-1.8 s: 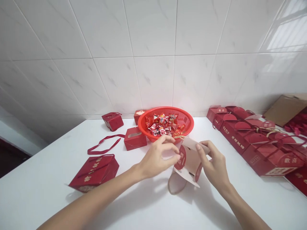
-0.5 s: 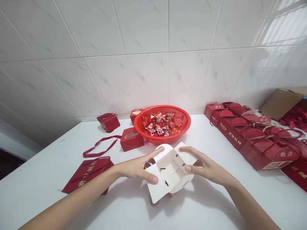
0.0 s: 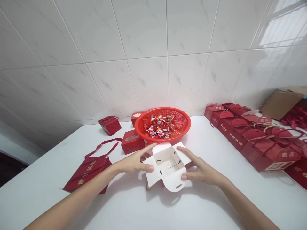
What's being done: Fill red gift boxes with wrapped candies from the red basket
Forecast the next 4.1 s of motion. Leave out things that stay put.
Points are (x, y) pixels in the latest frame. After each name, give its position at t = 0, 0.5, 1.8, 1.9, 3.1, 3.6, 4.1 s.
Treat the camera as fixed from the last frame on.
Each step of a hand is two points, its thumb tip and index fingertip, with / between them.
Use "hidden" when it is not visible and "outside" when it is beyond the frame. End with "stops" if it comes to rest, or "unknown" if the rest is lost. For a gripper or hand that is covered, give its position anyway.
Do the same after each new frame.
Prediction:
bunch of red and white wrapped candies: hidden hidden (158, 117) (159, 117) (159, 130) (165, 131) (171, 132)
left hand: (155, 170)/(157, 143) (155, 133)/(158, 130) (164, 119)/(162, 116) (165, 118)/(163, 114) (157, 132)/(162, 132) unknown
right hand: (182, 175)/(177, 147) (195, 144)/(185, 142) (186, 152)/(184, 153) (187, 152)/(184, 153) (186, 155)/(183, 156) (184, 156)/(182, 159) (184, 158)/(181, 162)

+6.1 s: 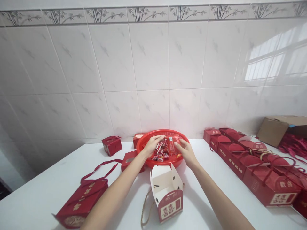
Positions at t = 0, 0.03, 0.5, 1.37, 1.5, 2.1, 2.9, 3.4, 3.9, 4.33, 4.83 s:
bunch of red and white wrapped candies: (160, 146) (160, 145) (160, 146) (162, 147) (162, 147) (164, 151) (167, 149) (169, 149) (171, 149) (161, 145) (161, 172)
bunch of red wrapped candies: (174, 142) (174, 141) (178, 143) (177, 146) (177, 146) (175, 145) (180, 145) (182, 145) (181, 146) (181, 145) (178, 145)
left hand: (166, 135)/(167, 139) (165, 135)/(166, 139) (165, 136)/(164, 140) (167, 139)/(166, 140) (167, 139)/(166, 140) (171, 142)/(170, 144) (169, 149)/(170, 147) unknown
right hand: (174, 141)/(173, 143) (174, 141)/(173, 142) (179, 141)/(177, 142) (180, 146)/(177, 143) (182, 145)/(177, 144) (171, 146)/(172, 143) (180, 141)/(183, 142) (181, 140)/(183, 141) (181, 141)/(183, 141) (182, 140)/(184, 141) (178, 140)/(180, 141)

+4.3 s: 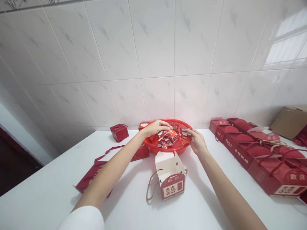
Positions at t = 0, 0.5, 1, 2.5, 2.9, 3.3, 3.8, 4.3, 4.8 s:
red gift box with tan rope handles: (171, 177) (171, 177) (171, 177) (166, 183) (166, 182) (168, 184) (167, 185) (166, 185) (162, 193)
bunch of red and white wrapped candies: (164, 134) (164, 158) (149, 149) hidden hidden hidden hidden hidden hidden
bunch of red wrapped candies: (185, 134) (181, 134) (166, 158) hidden hidden hidden hidden hidden hidden
left hand: (172, 131)/(173, 131) (175, 150)/(172, 156) (159, 140)/(156, 145) (156, 177)/(160, 171) (158, 175)/(158, 156) (157, 176)/(163, 176) (161, 182)/(163, 172) (160, 181)/(161, 172) (148, 193)/(161, 160)
right hand: (186, 129)/(188, 130) (181, 129)/(183, 129) (167, 155)/(168, 156) (171, 197)/(162, 190) unknown

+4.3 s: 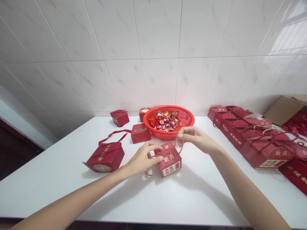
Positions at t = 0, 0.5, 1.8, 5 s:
red gift box with tan rope handles: (168, 160) (167, 165) (291, 178) hidden
red gift box with red cord handles: (105, 157) (105, 157) (105, 157) (153, 168)
left hand: (164, 157)/(163, 151) (158, 162)/(167, 137) (146, 151)/(143, 155) unknown
right hand: (177, 135)/(181, 142) (161, 151)/(167, 149) outside (166, 175)/(162, 159)

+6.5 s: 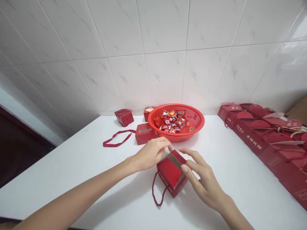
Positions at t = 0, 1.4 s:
left hand: (164, 147)/(174, 150) (165, 181)/(173, 143)
right hand: (184, 166)/(182, 175) (192, 174)/(187, 153)

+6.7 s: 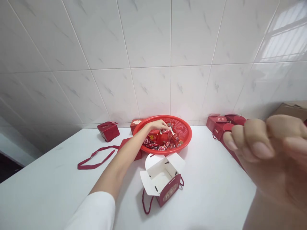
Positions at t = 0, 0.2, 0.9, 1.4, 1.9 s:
red candy packet with silver edges: (170, 131) (169, 130) (192, 121) (203, 124) (209, 126)
left hand: (171, 132)/(168, 133) (174, 129)/(169, 131) (196, 116)/(195, 120) (184, 137)/(184, 140) (162, 146)/(167, 137)
right hand: (267, 126)/(272, 153) (225, 121)/(232, 136) (190, 122)/(203, 126) (206, 118)/(215, 125) (210, 116)/(217, 121)

